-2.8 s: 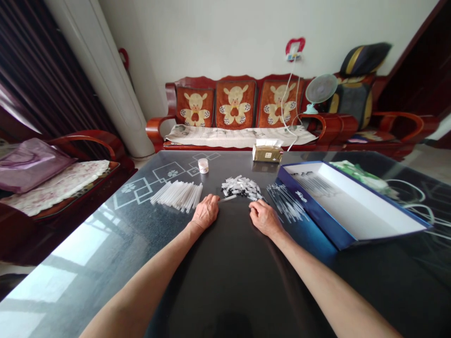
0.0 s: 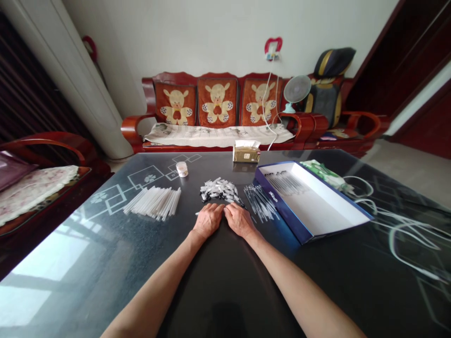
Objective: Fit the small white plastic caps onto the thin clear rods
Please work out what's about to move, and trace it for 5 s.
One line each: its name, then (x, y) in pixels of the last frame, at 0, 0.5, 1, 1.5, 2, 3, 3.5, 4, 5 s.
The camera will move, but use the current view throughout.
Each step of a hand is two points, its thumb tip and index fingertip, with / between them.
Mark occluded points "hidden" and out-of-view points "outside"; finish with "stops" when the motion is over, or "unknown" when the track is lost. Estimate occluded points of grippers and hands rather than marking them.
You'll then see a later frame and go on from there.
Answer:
translucent white pen barrel: (211, 209) (215, 204) (212, 202) (210, 202) (207, 202) (204, 201) (206, 200) (202, 200) (203, 197)
thin clear pen refill: hidden hidden (249, 212) (246, 189) (227, 193) (222, 195) hidden hidden hidden
left hand: (220, 211)/(223, 206) (229, 202)/(230, 197) (228, 200)/(228, 198) (226, 199)/(226, 195) (221, 196)/(221, 195) (219, 195)/(220, 197) (219, 196)/(222, 190) (212, 194)/(214, 187) (216, 194)/(218, 191)
right hand: (226, 208)/(225, 213) (236, 203)/(231, 202) (244, 200)/(243, 204) (239, 182)/(239, 181) (230, 187)/(228, 189) (230, 188)/(229, 184) (233, 184)/(233, 186) (225, 196)/(221, 194) (224, 193)/(219, 191)

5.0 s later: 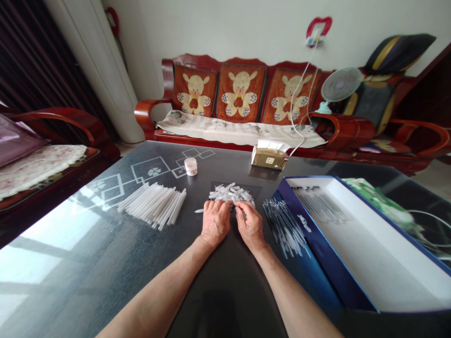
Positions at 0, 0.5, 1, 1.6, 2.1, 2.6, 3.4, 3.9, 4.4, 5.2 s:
translucent white pen barrel: (212, 208) (213, 209) (213, 210) (213, 210) (215, 210) (215, 211) (218, 200) (217, 199) (221, 215) (222, 214)
left hand: (229, 207)/(231, 203) (228, 209)/(232, 204) (229, 210)/(232, 208) (230, 211)/(234, 209) (231, 213)/(235, 211) (232, 213)/(235, 212) (216, 195)/(219, 199) (224, 200)/(226, 194) (236, 215)/(237, 211) (235, 214)/(236, 210)
right hand: (239, 208)/(233, 205) (238, 209)/(232, 207) (236, 209)/(233, 207) (237, 210)/(235, 210) (239, 210)/(235, 212) (240, 209)/(236, 214) (241, 207)/(237, 215) (254, 206)/(250, 204) (249, 217)/(246, 215) (249, 214)/(244, 211)

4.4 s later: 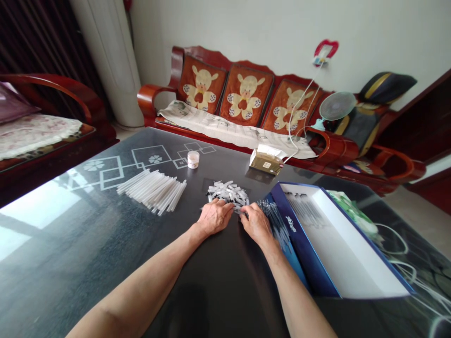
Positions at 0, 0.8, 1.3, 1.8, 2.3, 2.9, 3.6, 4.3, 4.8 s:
translucent white pen barrel: (218, 208) (219, 207) (225, 207) (226, 207) (227, 208) (250, 207) (319, 206) hidden hidden
small white plastic cap: (238, 211) (241, 207) (242, 207) (240, 206) (240, 209) (259, 210) hidden hidden hidden
left hand: (232, 210)/(233, 206) (232, 209)/(232, 205) (231, 210)/(235, 206) (230, 210)/(234, 206) (230, 210)/(235, 206) (229, 206)/(234, 191) (223, 202)/(231, 195) (210, 196)/(215, 184) (195, 188)/(192, 181)
right hand: (243, 213)/(241, 212) (245, 210)/(241, 207) (242, 207)/(241, 203) (241, 205)/(241, 205) (240, 206)/(242, 206) (255, 208)/(251, 206) (329, 216)/(328, 216) (233, 226)/(227, 219) (224, 231)/(219, 228)

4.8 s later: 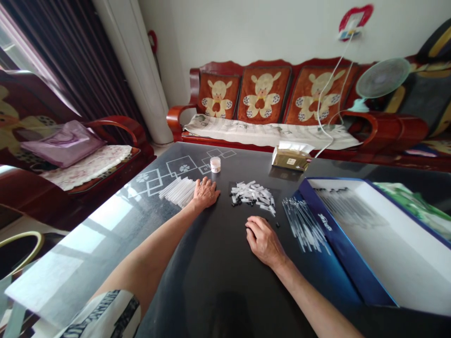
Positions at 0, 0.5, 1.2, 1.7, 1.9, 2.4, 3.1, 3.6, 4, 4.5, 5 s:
translucent white pen barrel: hidden hidden (217, 206) (221, 208) (224, 207) (233, 213) (241, 210) (235, 209) stops
thin clear pen refill: hidden hidden hidden hidden hidden hidden hidden hidden hidden (298, 201) (286, 203)
left hand: (219, 191)/(216, 184) (224, 200)/(221, 194) (219, 210)/(219, 201) (221, 212)/(217, 214) (223, 210)/(220, 212) (232, 215)/(236, 209) (251, 208)/(255, 201) (251, 207)/(250, 204) (252, 208)/(251, 205) (252, 208)/(251, 203) (254, 209)/(253, 207)
right hand: (250, 228)/(244, 226) (251, 228)/(244, 227) (251, 228)/(244, 227) (252, 228)/(244, 227) (252, 228)/(244, 227) (252, 228)/(244, 227) (251, 228)/(245, 227) (297, 211)/(294, 208) (302, 213)/(303, 216) (296, 203)/(293, 196) (280, 202)/(275, 202)

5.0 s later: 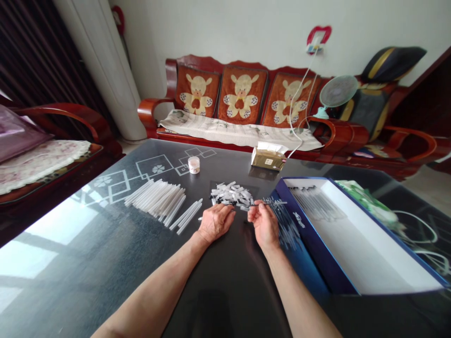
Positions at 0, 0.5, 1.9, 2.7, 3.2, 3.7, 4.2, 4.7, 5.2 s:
thin clear pen refill: (265, 205) (253, 207) (234, 210) hidden hidden hidden hidden hidden hidden
right hand: (260, 204)/(255, 203) (242, 210)/(237, 209) (245, 217)/(240, 215) (240, 211)/(239, 207) (238, 212)/(237, 207) stops

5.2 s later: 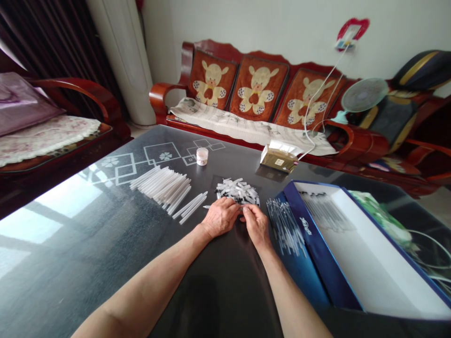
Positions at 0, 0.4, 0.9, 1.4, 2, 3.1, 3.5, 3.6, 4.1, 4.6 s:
translucent white pen barrel: (221, 208) (221, 209) (221, 209) (222, 208) (224, 194) (226, 203) (226, 204) (227, 205) stops
left hand: (240, 211)/(241, 210) (240, 213)/(241, 212) (240, 212)/(240, 213) (241, 212)/(240, 213) (229, 195)/(228, 203) (236, 205)/(239, 198) (237, 207)/(239, 201) (238, 208)/(240, 202) (238, 210)/(240, 204) (239, 208)/(236, 211)
right hand: (245, 207)/(242, 208) (247, 204)/(242, 211) (244, 206)/(240, 213) (246, 205)/(241, 215) (247, 205)/(240, 211) (249, 211)/(247, 209) (254, 204)/(254, 196) (256, 203)/(255, 198) (251, 204)/(251, 200) (250, 204)/(248, 199)

